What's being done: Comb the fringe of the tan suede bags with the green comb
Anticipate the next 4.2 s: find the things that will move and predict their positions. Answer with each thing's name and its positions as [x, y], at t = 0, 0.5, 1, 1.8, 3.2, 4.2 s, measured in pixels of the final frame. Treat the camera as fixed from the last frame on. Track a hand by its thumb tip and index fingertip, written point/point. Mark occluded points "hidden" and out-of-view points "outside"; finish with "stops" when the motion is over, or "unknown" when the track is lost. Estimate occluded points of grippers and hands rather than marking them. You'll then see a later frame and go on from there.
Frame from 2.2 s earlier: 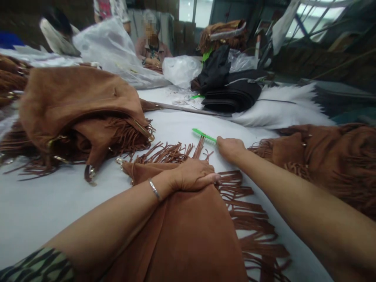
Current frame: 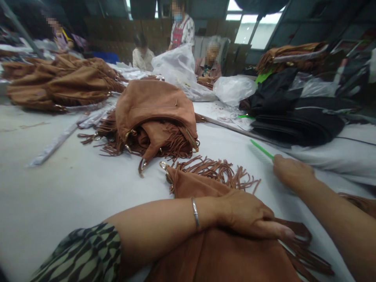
green wide-tooth comb: [266, 152] [272, 155] [280, 158] [273, 226] [329, 186] [279, 203]
tan suede fringed bag: [226, 244] [225, 248] [225, 250] outside [211, 272] [209, 268]
left hand: [302, 245]/[268, 234] [298, 247]/[273, 238] [285, 226]/[251, 214] [242, 217]/[224, 225] [249, 179]/[246, 168] [302, 235]/[285, 231]

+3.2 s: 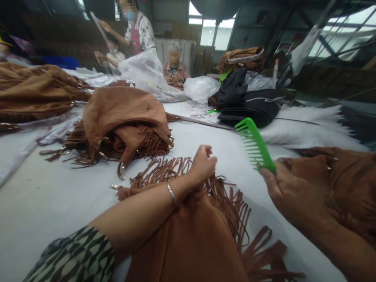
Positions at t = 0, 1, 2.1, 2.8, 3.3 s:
green wide-tooth comb: [258, 150] [235, 171] [252, 163] [245, 203] [272, 204]
tan suede fringed bag: [191, 235] [188, 231] [184, 253] [184, 258] [183, 266]
left hand: [213, 158]/[210, 150] [244, 186]/[238, 188] [228, 197]/[225, 201] [224, 168]/[224, 171] [235, 196]/[227, 198]
right hand: [261, 180]/[262, 180] [253, 183]/[247, 179] [252, 167]/[255, 172] [272, 235]/[263, 225] [309, 245]/[299, 242]

